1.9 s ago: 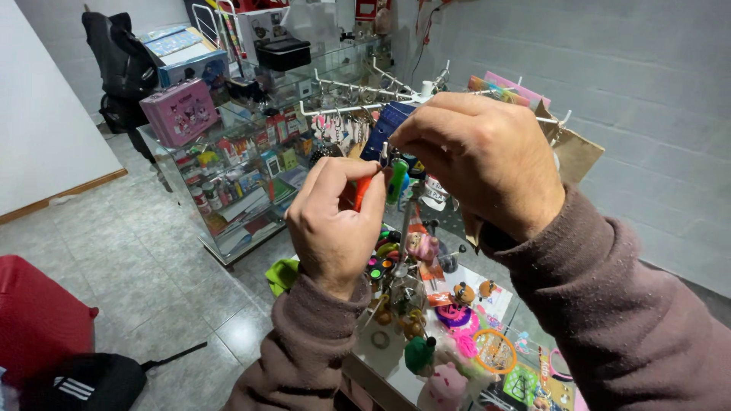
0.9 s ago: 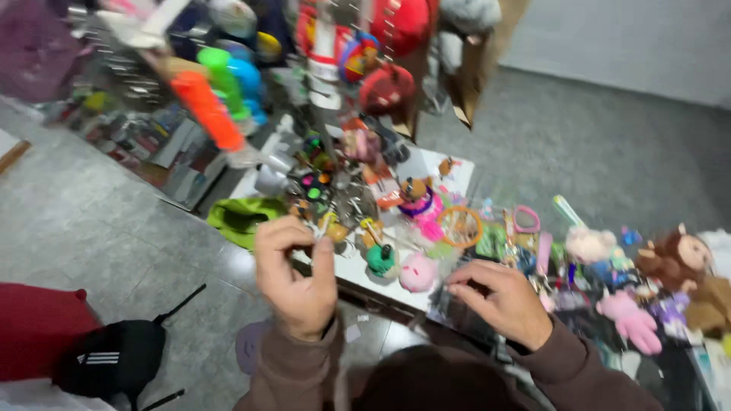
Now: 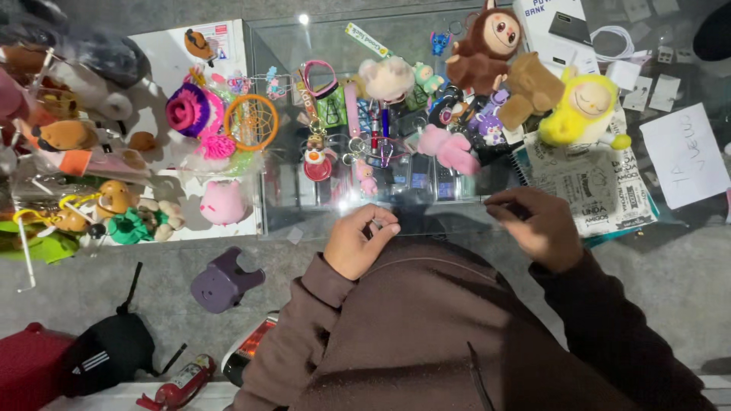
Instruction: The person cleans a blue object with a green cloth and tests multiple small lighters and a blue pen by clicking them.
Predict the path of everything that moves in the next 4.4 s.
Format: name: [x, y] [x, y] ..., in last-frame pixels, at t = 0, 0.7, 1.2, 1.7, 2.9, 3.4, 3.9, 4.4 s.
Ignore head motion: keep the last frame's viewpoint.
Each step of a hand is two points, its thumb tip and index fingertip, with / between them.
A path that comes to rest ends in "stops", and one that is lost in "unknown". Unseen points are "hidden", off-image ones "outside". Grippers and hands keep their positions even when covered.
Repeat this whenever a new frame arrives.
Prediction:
blue pen-shaped laser pointer: [385, 122] [385, 122] [388, 125] [405, 127] [406, 178] [409, 200] [411, 205] [408, 206]
left hand: [397, 226]/[392, 220] [405, 169]/[403, 172] [386, 141]/[368, 137] [404, 133]/[400, 122] [404, 176]/[403, 160] [407, 186]/[412, 174] [408, 188]/[416, 180] [406, 194]/[415, 183]
right hand: [491, 208]/[489, 197] [569, 200]/[573, 195] [541, 195]/[534, 191] [454, 166]/[447, 157] [408, 201]/[418, 194] [406, 216]/[416, 209] [406, 219]/[419, 215] [405, 219]/[416, 216]

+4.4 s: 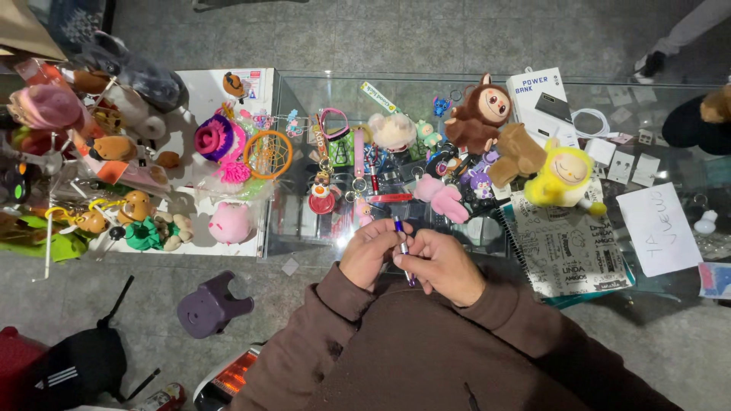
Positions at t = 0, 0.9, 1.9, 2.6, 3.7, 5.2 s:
blue pen-shaped laser pointer: [403, 248] [403, 251] [407, 234] [401, 244] [399, 239] [397, 257]
left hand: [403, 237]/[412, 228] [400, 233]/[410, 232] [409, 239]/[418, 223] [409, 249]/[415, 231] [382, 241]/[387, 230] [401, 262]/[400, 245]
right hand: [400, 260]/[410, 259] [399, 264]/[411, 261] [402, 246]/[403, 234] [408, 244]/[406, 232] [413, 244]/[413, 229] [410, 255]/[393, 251]

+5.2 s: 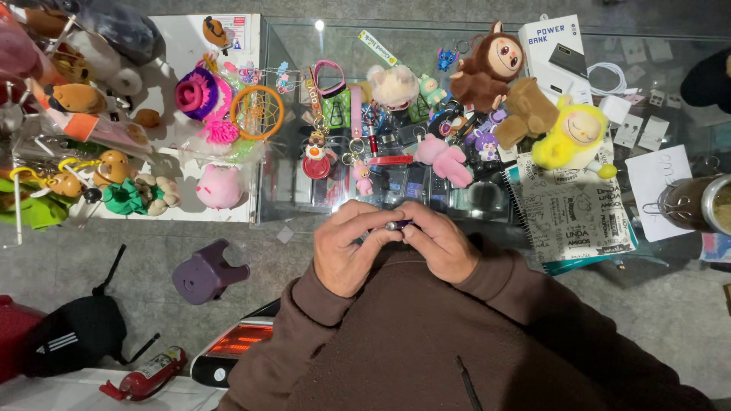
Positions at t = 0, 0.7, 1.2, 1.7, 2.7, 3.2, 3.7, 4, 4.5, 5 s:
blue pen-shaped laser pointer: [397, 225] [396, 228] [399, 230] [401, 231] [403, 233] [412, 207] [431, 200] [434, 203] [449, 196] [425, 207]
red pen-shaped laser pointer: [372, 142] [372, 142] [372, 142] [372, 142] [372, 142] [372, 142] [378, 156] [382, 166] [389, 183] [382, 204]
left hand: [401, 230]/[401, 212] [401, 230]/[403, 214] [405, 231]/[409, 215] [407, 233]/[411, 216] [404, 234]/[409, 220] [374, 202]/[369, 186] [373, 142]/[364, 141] [376, 136]/[363, 136] [398, 188]/[401, 180] [392, 210]/[394, 192]
right hand: [410, 223]/[392, 219] [409, 224]/[394, 224] [408, 225]/[399, 225] [409, 225]/[396, 226] [408, 229]/[398, 233] [417, 213]/[403, 214] [432, 209]/[421, 198] [434, 212]/[423, 203] [415, 197]/[418, 162] [396, 206]/[395, 196]

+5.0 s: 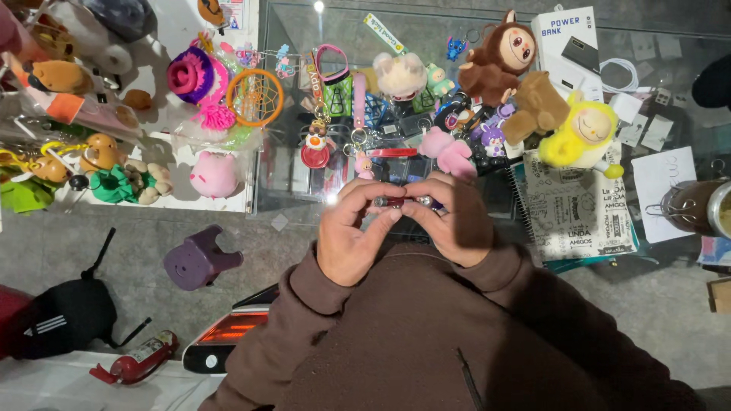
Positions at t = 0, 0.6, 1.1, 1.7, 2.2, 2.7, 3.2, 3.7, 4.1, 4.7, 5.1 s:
blue pen-shaped laser pointer: [432, 204] [433, 208] [432, 208] [433, 209] [431, 210] [415, 216] [418, 208] [415, 209] [415, 213] [420, 208] [423, 210]
red pen-shaped laser pointer: [389, 202] [399, 213] [400, 213] [397, 213] [380, 197] [390, 211] stops
left hand: [399, 208]/[402, 189] [405, 213]/[413, 198] [402, 213]/[413, 198] [402, 214]/[412, 199] [380, 204]/[381, 189] [397, 217]/[396, 203] [401, 219]/[394, 200] [395, 214]/[394, 207] [388, 209]/[389, 212] [399, 217]/[399, 204] [396, 214]/[395, 208]
right hand: [401, 202]/[401, 191] [404, 204]/[403, 194] [403, 204]/[402, 198] [403, 207]/[401, 198] [401, 209]/[401, 195] [403, 213]/[398, 205] [403, 212]/[401, 199] [400, 215]/[397, 204] [399, 220]/[398, 209] [405, 216]/[401, 204] [403, 215]/[399, 205]

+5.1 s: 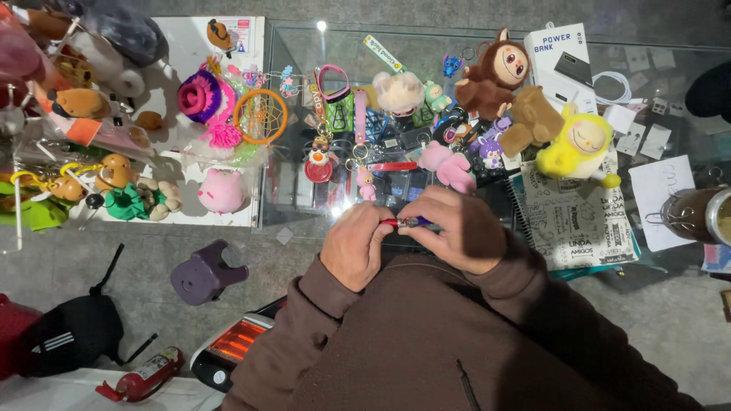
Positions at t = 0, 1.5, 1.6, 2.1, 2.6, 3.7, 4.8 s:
blue pen-shaped laser pointer: [421, 221] [420, 220] [421, 219] [420, 224] [421, 225] [432, 213] [447, 212]
left hand: [395, 226]/[394, 220] [390, 225]/[394, 225] [399, 231]/[396, 215] [393, 228]/[394, 224] [392, 228]/[396, 224] [390, 225]/[403, 223] [397, 236]/[407, 228]
right hand: [402, 226]/[397, 217] [400, 224]/[392, 213] [403, 224]/[396, 213] [400, 228]/[392, 217] [405, 228]/[393, 218] [401, 228]/[400, 214] [431, 223]/[429, 215]

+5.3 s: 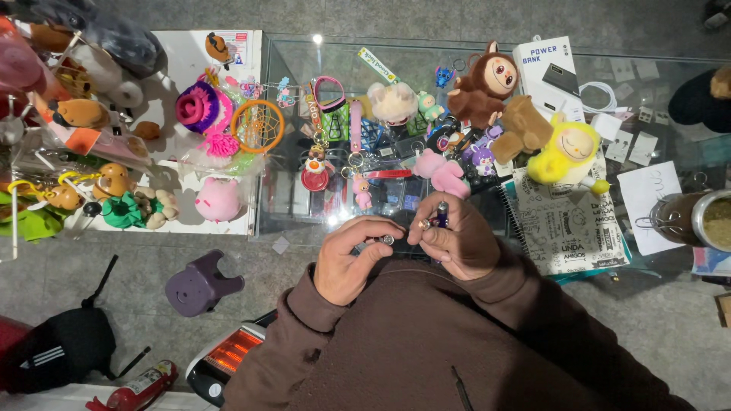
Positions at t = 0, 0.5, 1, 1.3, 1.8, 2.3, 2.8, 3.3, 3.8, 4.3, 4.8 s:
blue pen-shaped laser pointer: [442, 215] [441, 222] [446, 224] [444, 233] [441, 242] [438, 239] [435, 238] stops
red pen-shaped laser pointer: [382, 240] [385, 244] [381, 249] [382, 255] [380, 250] stops
left hand: [394, 241]/[402, 232] [396, 248]/[401, 234] [394, 254]/[397, 238] [398, 258]/[404, 243] [398, 255]/[398, 236] [401, 253]/[400, 236] [399, 249]/[398, 238] [399, 251]/[400, 243] [399, 253]/[400, 241] [389, 250]/[393, 243] [391, 250]/[390, 238]
right hand: [421, 231]/[420, 218] [417, 237]/[413, 222] [417, 244]/[419, 224] [410, 253]/[412, 232] [408, 247]/[403, 238] stops

